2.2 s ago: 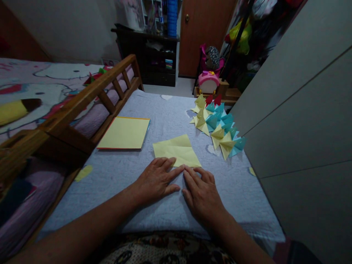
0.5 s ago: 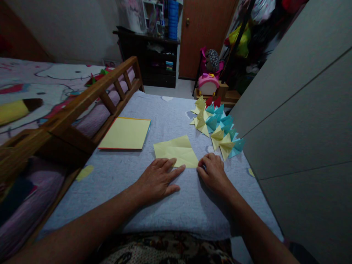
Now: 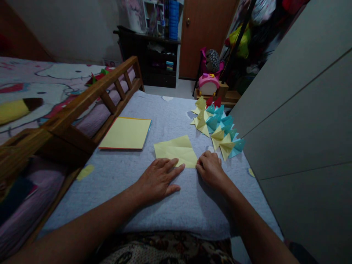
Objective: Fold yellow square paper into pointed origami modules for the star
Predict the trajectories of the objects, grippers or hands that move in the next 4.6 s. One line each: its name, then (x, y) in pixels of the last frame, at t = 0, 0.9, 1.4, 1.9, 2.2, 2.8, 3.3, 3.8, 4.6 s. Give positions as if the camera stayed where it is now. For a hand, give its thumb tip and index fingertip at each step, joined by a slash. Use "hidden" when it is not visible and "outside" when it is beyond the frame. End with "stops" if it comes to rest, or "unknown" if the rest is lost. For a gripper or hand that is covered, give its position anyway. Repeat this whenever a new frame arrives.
left hand: (179, 187)/(184, 167) (179, 187)/(184, 169) (178, 188)/(184, 169) (178, 187)/(184, 168) (179, 187)/(184, 169) (175, 186)/(179, 168) (159, 181)/(161, 167) (157, 173)/(161, 160) (169, 161)/(171, 166)
right hand: (198, 164)/(198, 167) (198, 164)/(197, 166) (191, 165)/(191, 165) (197, 163)/(197, 163) (206, 161)/(203, 160) (189, 171)/(181, 172) (185, 171)/(180, 172) (189, 168)/(189, 163) (193, 176)/(185, 157)

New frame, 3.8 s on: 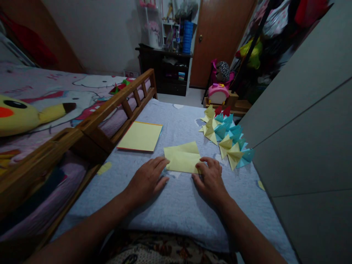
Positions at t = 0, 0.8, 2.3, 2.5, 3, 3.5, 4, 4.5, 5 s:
left hand: (165, 176)/(170, 163) (177, 165)/(179, 170) (175, 171)/(178, 174) (171, 169)/(178, 173) (176, 174)/(174, 177) (175, 163)/(172, 167) (174, 160)/(170, 164) stops
right hand: (196, 174)/(196, 169) (199, 182)/(193, 163) (205, 174)/(197, 167) (206, 175)/(199, 170) (201, 172)/(198, 173) (203, 171)/(200, 171) (203, 169)/(202, 172) stops

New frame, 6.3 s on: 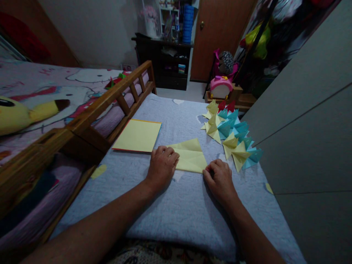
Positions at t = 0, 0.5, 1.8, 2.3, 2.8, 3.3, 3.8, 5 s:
left hand: (177, 160)/(178, 160) (180, 172)/(183, 164) (187, 193)/(192, 170) (189, 191)/(192, 170) (192, 198)/(197, 174) (192, 199)/(196, 173) stops
right hand: (205, 170)/(206, 173) (205, 170)/(205, 173) (207, 170)/(206, 174) (209, 171)/(208, 173) (215, 172)/(210, 171) (210, 173)/(209, 173) (213, 173)/(210, 172) (218, 169)/(216, 168)

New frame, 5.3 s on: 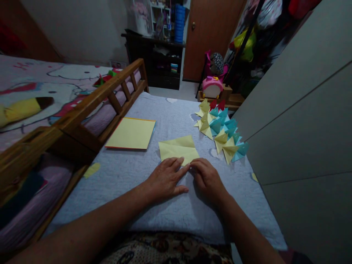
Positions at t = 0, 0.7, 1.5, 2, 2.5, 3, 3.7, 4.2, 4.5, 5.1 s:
yellow square paper being folded: (179, 150) (178, 151) (179, 153) (180, 154) (178, 152) (185, 159) (185, 153) (185, 152) (183, 148) (181, 152)
left hand: (187, 190)/(189, 166) (169, 185)/(169, 167) (167, 183)/(165, 168) (163, 182)/(164, 167) (168, 166)/(171, 150) (171, 167)/(173, 171) (166, 162)/(170, 167) (167, 164)/(172, 167) (166, 161)/(171, 163) (171, 166)/(174, 167)
right hand: (198, 171)/(190, 170) (187, 174)/(179, 167) (207, 177)/(194, 169) (207, 171)/(203, 170) (192, 166)/(190, 168) (201, 155)/(200, 150) (202, 157)/(201, 144) (202, 159)/(200, 141) (202, 161)/(199, 144) (190, 168)/(188, 158)

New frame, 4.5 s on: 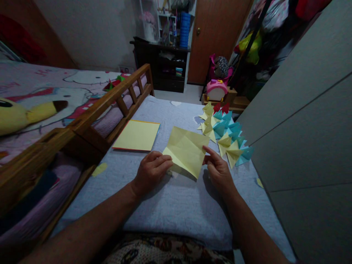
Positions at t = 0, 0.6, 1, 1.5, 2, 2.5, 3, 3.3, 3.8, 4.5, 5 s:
left hand: (169, 163)/(174, 165) (174, 168)/(177, 169) (172, 166)/(174, 153) (164, 162)/(171, 158) (162, 161)/(167, 161) (164, 163)/(170, 160) (171, 166)/(170, 169) (170, 166)/(172, 165) (170, 167)/(169, 169) (171, 165)/(167, 168) (170, 163)/(165, 166)
right hand: (205, 165)/(202, 147) (192, 171)/(191, 161) (194, 167)/(191, 171) (197, 166)/(193, 170) (190, 176)/(184, 176) (192, 178)/(182, 171) (188, 178)/(181, 176) (190, 175)/(184, 175) (193, 172)/(190, 176) (194, 166)/(199, 173) (196, 163)/(201, 156)

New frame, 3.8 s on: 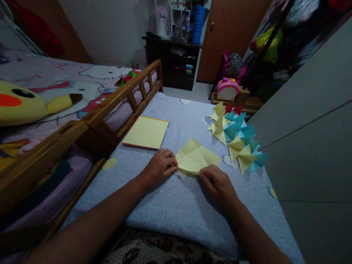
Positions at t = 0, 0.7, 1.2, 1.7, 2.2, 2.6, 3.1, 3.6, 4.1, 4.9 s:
left hand: (178, 167)/(177, 169) (178, 165)/(175, 167) (177, 163)/(172, 166) (177, 163)/(172, 166) (176, 162)/(172, 165) (176, 162)/(172, 166) (174, 163)/(172, 165) (187, 185)/(192, 180) (187, 187)/(191, 180) (175, 167)/(180, 162)
right hand: (202, 175)/(198, 178) (203, 169)/(207, 176) (205, 166)/(210, 158) (208, 167)/(210, 156) (207, 168)/(208, 160) (204, 164)/(207, 171) (204, 167)/(204, 160) (203, 169)/(202, 163) stops

